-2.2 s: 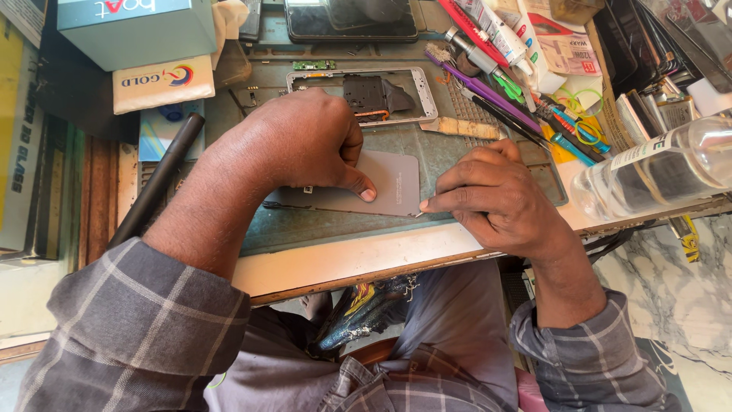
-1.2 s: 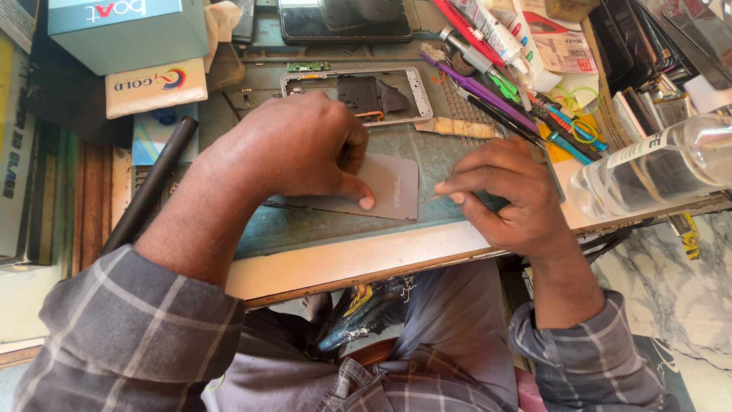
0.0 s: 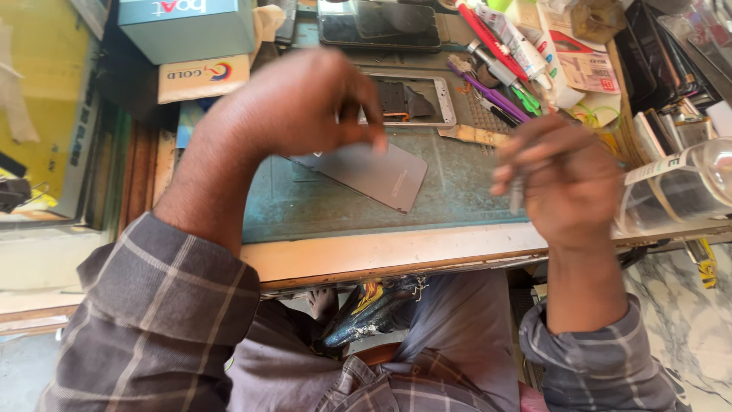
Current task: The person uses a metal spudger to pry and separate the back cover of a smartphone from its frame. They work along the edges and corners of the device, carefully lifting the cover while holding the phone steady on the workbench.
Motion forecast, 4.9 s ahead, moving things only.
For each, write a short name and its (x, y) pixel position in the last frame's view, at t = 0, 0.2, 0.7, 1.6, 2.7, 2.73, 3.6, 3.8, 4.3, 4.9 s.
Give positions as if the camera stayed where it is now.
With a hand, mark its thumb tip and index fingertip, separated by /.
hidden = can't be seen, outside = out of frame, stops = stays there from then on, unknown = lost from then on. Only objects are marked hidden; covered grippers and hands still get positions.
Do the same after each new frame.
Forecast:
metal tweezers: (518, 187) (571, 155) (485, 210) (474, 230) (474, 230) (474, 230) (468, 231) stops
left hand: (369, 139)/(376, 133) (365, 104)/(344, 95) (366, 194)/(337, 161) stops
right hand: (532, 150)/(528, 147) (582, 130)/(590, 95) (444, 216)/(443, 198) (434, 230)/(441, 223) (435, 229)/(441, 222) (434, 230)/(441, 222) (430, 233)/(433, 222) stops

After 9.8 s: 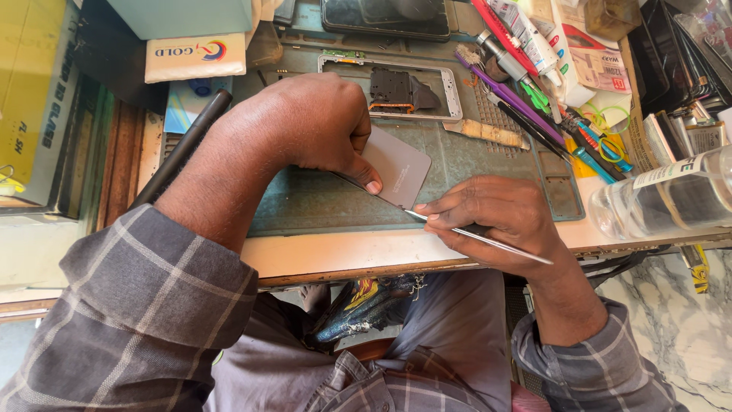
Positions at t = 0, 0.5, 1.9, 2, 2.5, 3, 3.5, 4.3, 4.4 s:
grey phone back cover: (364, 154) (364, 153) (359, 153) (357, 153) (350, 151) stops
metal tweezers: (478, 237) (471, 243) (474, 241) (472, 240) (492, 228) (482, 227) (475, 228) (472, 239) (471, 238)
left hand: (367, 194)/(342, 157) (368, 193)/(339, 159) (388, 209)/(402, 195) (397, 211)/(402, 197) (388, 200)/(395, 196) stops
right hand: (432, 230)/(436, 223) (426, 231)/(429, 223) (424, 229)/(432, 218) (421, 230)/(431, 218) (438, 219)/(446, 207) (432, 221)/(439, 208) (431, 225)/(436, 213) (426, 231)/(434, 220) (423, 231)/(432, 221)

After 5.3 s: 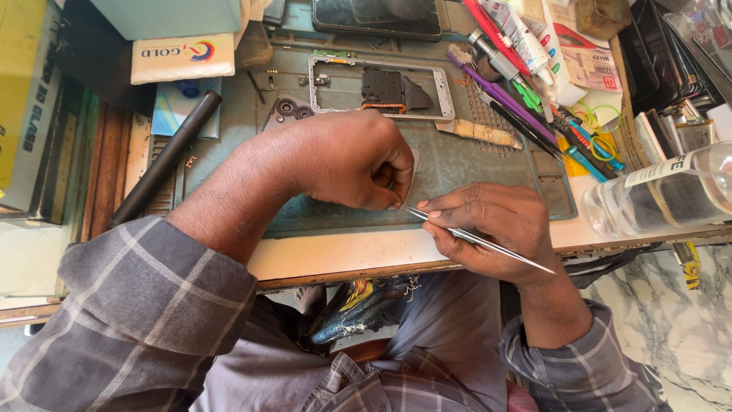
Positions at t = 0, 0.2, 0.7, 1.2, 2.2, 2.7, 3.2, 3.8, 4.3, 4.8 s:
metal tweezers: (480, 240) (480, 239) (477, 233) (476, 234) (477, 232) (481, 231) (479, 230) (488, 235) (522, 215) (541, 197)
left hand: (385, 206)/(388, 198) (386, 200)/(392, 197) (394, 193)/(394, 190) (392, 196)/(394, 192) (386, 198)/(390, 195) (389, 197)/(394, 192) (386, 194)/(391, 192) (401, 218)/(397, 204) (443, 202)/(417, 208) (416, 289)/(409, 277)
right hand: (428, 227)/(439, 220) (427, 226)/(439, 218) (426, 227)/(432, 216) (425, 230)/(432, 220) (426, 228)/(432, 219) (427, 227)/(431, 217) (430, 226)/(435, 218) (431, 232)/(441, 214) (479, 209)/(490, 189) (500, 189)/(506, 178)

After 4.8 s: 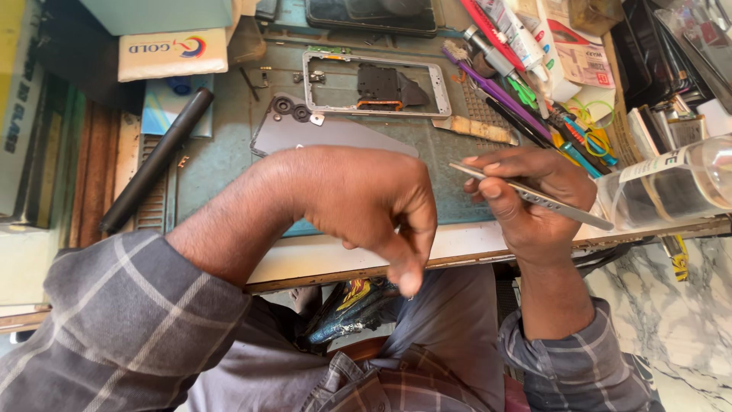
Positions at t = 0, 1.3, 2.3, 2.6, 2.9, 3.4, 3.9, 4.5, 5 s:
grey phone back cover: (336, 142) (336, 142) (345, 153) (344, 156) (342, 159) (344, 160) stops
metal tweezers: (531, 195) (482, 224) (501, 180) (486, 196) (476, 170) (474, 167) (469, 169) stops
left hand: (408, 290)/(401, 278) (393, 203)/(390, 193) (359, 151)/(334, 129) (347, 185)/(325, 151) (350, 188)/(330, 157) unknown
right hand: (490, 187)/(495, 176) (434, 220)/(446, 199) (461, 188)/(466, 165) (444, 191)/(442, 178) (438, 168)/(440, 152) (435, 166)/(436, 148) stops

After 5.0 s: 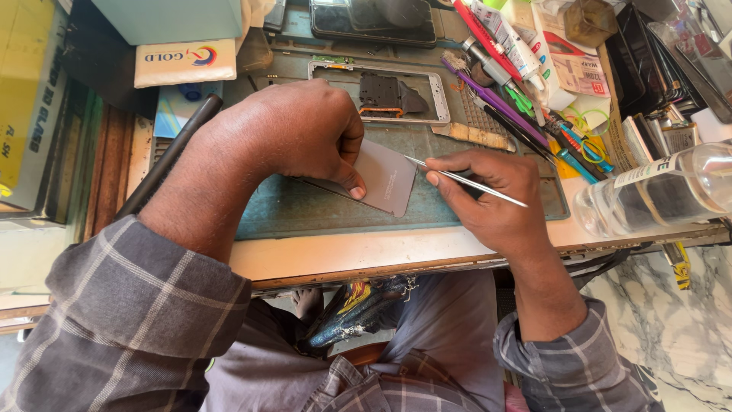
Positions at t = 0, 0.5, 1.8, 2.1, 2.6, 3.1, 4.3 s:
metal tweezers: (465, 181) (462, 183) (461, 187) (457, 186) (459, 185) (462, 187) (486, 205)
left hand: (352, 198)/(333, 169) (351, 198)/(335, 168) (354, 199)/(334, 168) (353, 197)/(334, 167) (354, 198)/(335, 169) (352, 197)/(334, 168) (357, 165)/(336, 145)
right hand: (432, 175)/(433, 161) (429, 178)/(431, 163) (430, 179)/(430, 165) (428, 181)/(430, 166) (427, 180)/(430, 167) (432, 178)/(433, 164) (444, 206)/(447, 193)

